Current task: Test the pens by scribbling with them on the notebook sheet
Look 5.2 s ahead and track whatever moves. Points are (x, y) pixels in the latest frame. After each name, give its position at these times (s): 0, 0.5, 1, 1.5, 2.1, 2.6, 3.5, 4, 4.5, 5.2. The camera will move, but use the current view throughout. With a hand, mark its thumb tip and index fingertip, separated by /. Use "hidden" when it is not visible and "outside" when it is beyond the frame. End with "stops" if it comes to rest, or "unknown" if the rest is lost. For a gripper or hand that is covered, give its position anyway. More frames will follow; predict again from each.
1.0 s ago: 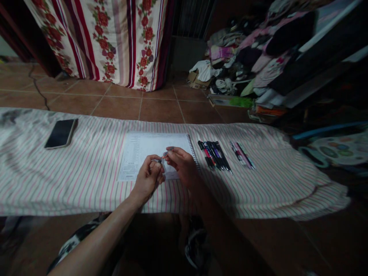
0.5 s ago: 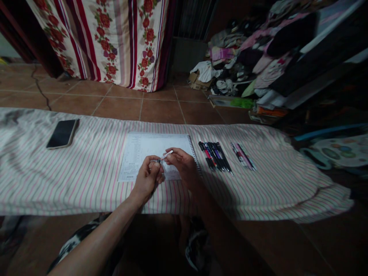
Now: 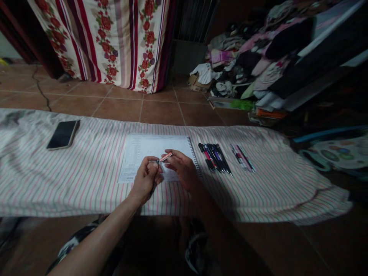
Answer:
left hand: (160, 162)/(158, 161) (160, 162)/(157, 161) (159, 162)/(156, 161) (160, 163)/(158, 161) (160, 163)/(159, 162) (160, 163)/(159, 162) (159, 164)/(159, 163) (159, 166)/(160, 165) (159, 167)/(160, 166) (160, 169)/(162, 168)
right hand: (168, 157)/(166, 152) (167, 157)/(162, 148) (172, 153)/(170, 152) (172, 152)/(168, 152) (171, 155)/(168, 155) (168, 157)/(167, 156) (167, 157)/(165, 158) (168, 157)/(165, 161) (168, 157)/(164, 162) (168, 159)/(164, 164)

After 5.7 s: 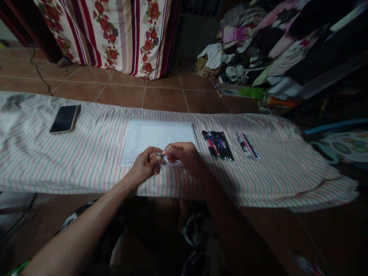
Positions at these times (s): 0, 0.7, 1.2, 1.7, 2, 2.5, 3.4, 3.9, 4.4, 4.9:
black pen barrel: (157, 159) (156, 171) (156, 169) (155, 172) (154, 172) (158, 169) (157, 170) (160, 168) (157, 172) (160, 173)
left hand: (163, 156)/(163, 154) (167, 157)/(171, 155) (167, 154)/(166, 159) (167, 157)/(168, 160) (166, 159)/(163, 158) (169, 160)/(165, 155) (170, 158)/(170, 155) (173, 160)/(173, 155) (170, 161)/(172, 154) (172, 161)/(174, 158)
right hand: (166, 148)/(165, 153) (166, 144)/(167, 153) (165, 142)/(163, 147) (168, 145)/(162, 145) (167, 150)/(165, 150) (166, 146)/(171, 156) (169, 150)/(168, 147) (167, 147)/(169, 153) (170, 151)/(168, 155) (168, 146)/(172, 156)

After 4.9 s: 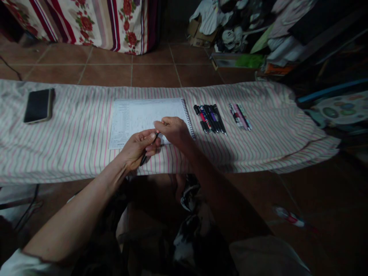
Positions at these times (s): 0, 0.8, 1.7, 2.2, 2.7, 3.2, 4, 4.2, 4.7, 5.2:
black pen barrel: (148, 150) (149, 146) (150, 143) (150, 144) (150, 144) (152, 143) (150, 150) (150, 147) (151, 140) (150, 139)
pink pen top with silver clip: (158, 133) (158, 133) (159, 129) (160, 132) (160, 132) (162, 132) (161, 131) (160, 129) (159, 126) (159, 125)
left hand: (159, 136)/(162, 133) (159, 137)/(158, 130) (160, 134)/(162, 136) (157, 138)/(157, 130) (157, 136)/(158, 137) (160, 140)/(161, 137) (158, 143)/(164, 144) (159, 141)/(162, 144) (158, 138)/(160, 140) (155, 137)/(159, 140)
right hand: (157, 123)/(161, 133) (158, 131)/(160, 134) (160, 127)/(157, 123) (160, 132)/(158, 132) (159, 127)/(165, 136) (162, 125)/(160, 128) (162, 127)/(158, 125) (159, 127)/(157, 126) (156, 125)/(156, 125) (155, 123)/(155, 124)

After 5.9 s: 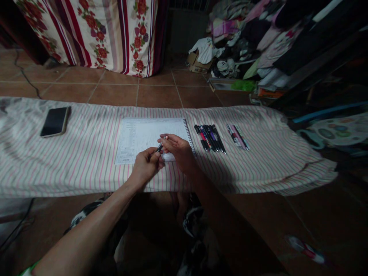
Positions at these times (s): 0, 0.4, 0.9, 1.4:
black pen barrel: (156, 153) (158, 151) (189, 132) (189, 141)
pink pen top with silver clip: (164, 142) (168, 139) (209, 128) (216, 139)
right hand: (161, 140)/(161, 136) (164, 139)/(163, 146) (199, 123)/(198, 128) (205, 134)/(193, 137)

